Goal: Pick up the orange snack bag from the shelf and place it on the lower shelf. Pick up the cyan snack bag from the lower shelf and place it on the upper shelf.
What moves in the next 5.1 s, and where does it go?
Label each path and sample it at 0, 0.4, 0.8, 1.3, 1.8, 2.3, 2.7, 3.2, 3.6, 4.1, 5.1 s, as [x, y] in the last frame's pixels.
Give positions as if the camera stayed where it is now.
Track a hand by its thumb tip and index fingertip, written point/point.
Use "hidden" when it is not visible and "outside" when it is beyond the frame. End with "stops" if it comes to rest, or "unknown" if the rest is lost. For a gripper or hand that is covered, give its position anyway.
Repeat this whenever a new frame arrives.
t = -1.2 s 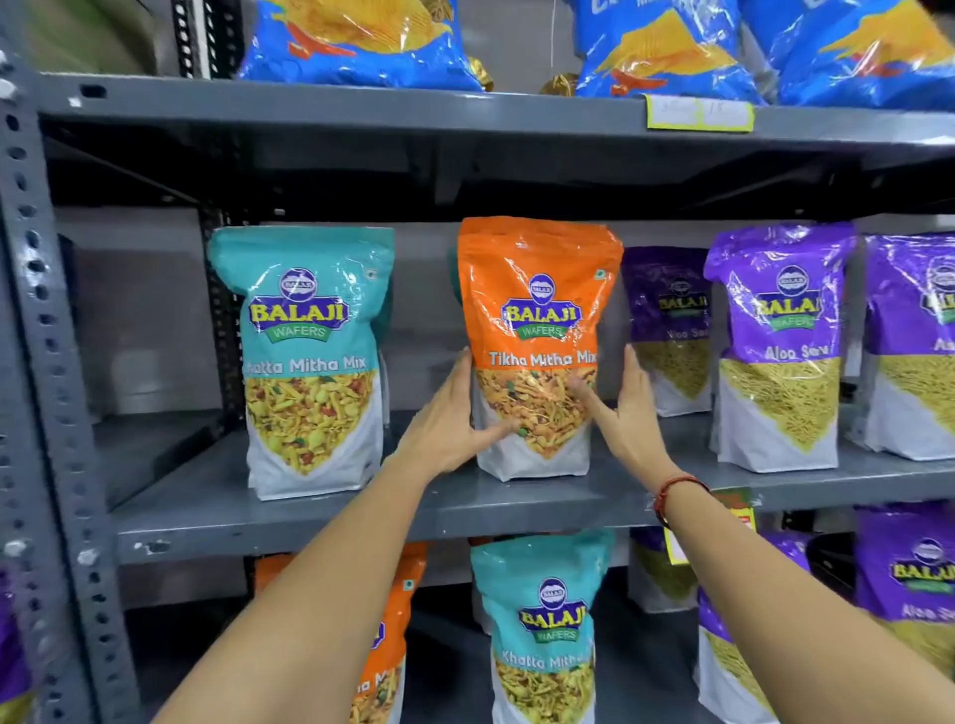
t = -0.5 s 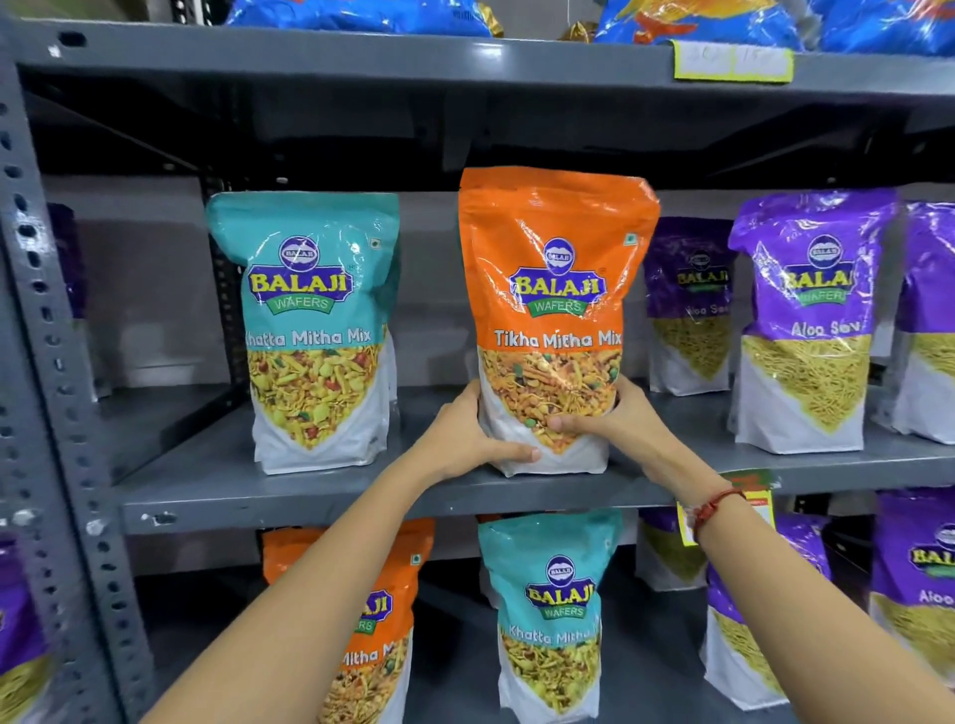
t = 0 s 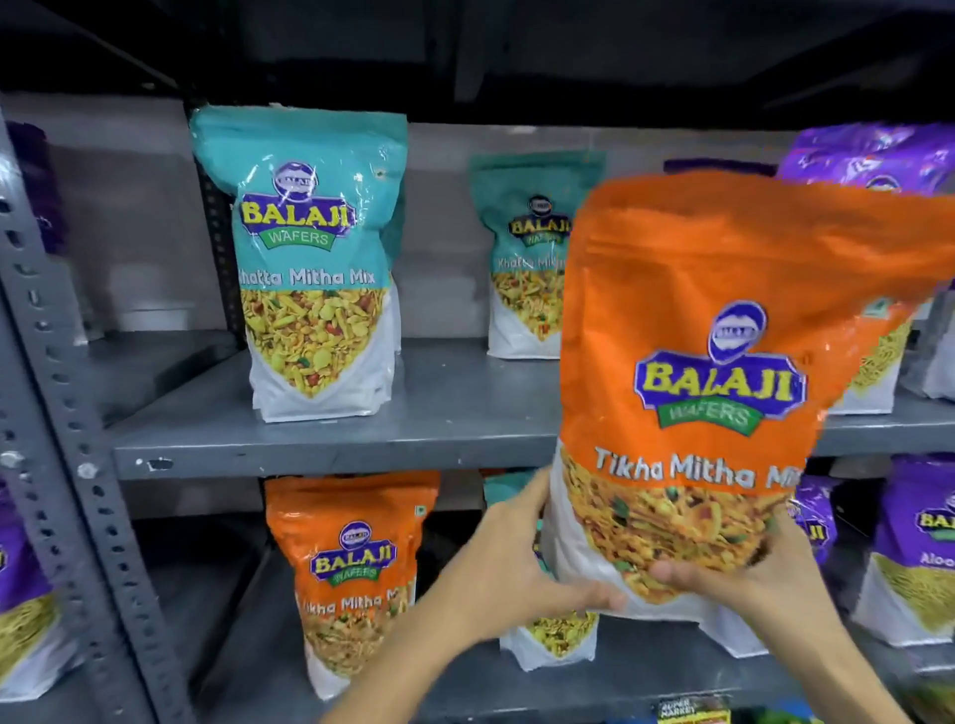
orange Balaji snack bag: [701, 400] [700, 572] [676, 592] [664, 577] stops
cyan Balaji snack bag: [540, 582] [540, 582] [540, 582] [540, 582] [551, 558] [510, 574] [510, 611] [541, 396] [552, 219] [572, 260] [576, 263]
left hand: [630, 594]/[598, 466] [677, 684]/[621, 594] [628, 657]/[610, 616] [530, 627]/[491, 586] [549, 640]/[524, 586] [503, 659]/[480, 602] [487, 699]/[464, 626] [468, 601]/[457, 504] [528, 373]/[505, 325] [549, 375]/[532, 337] [534, 387]/[516, 345]
right hand: [665, 614]/[682, 496] [682, 693]/[699, 624] [656, 682]/[685, 622] [650, 659]/[698, 614] [556, 648]/[586, 614] [506, 668]/[547, 626] [498, 720]/[525, 664] [513, 615]/[563, 529] [567, 370]/[623, 325] [596, 367]/[642, 324] [675, 385]/[704, 357]

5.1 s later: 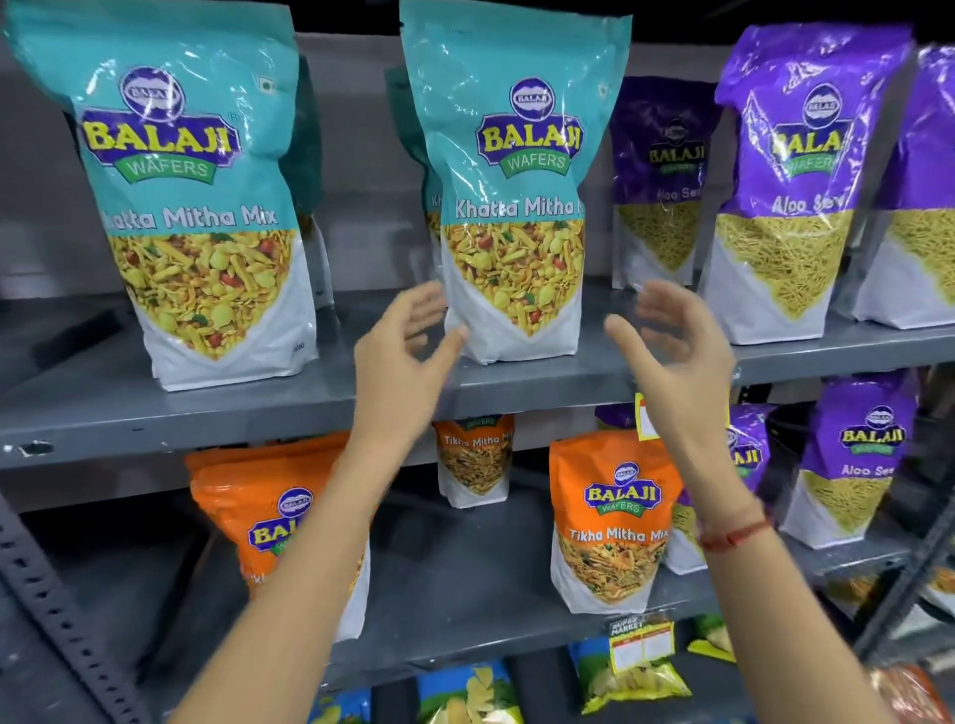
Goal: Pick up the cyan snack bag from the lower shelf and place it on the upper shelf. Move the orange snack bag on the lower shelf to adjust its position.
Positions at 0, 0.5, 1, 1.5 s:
orange Balaji snack bag: [615, 521] [615, 521] [552, 501] [501, 512]
left hand: [465, 333]/[444, 288] [576, 569]/[524, 509] [529, 561]/[506, 527] [482, 573]/[457, 546]
right hand: [611, 321]/[641, 289] [605, 563]/[641, 526] [546, 555]/[572, 524] [498, 563]/[524, 528]

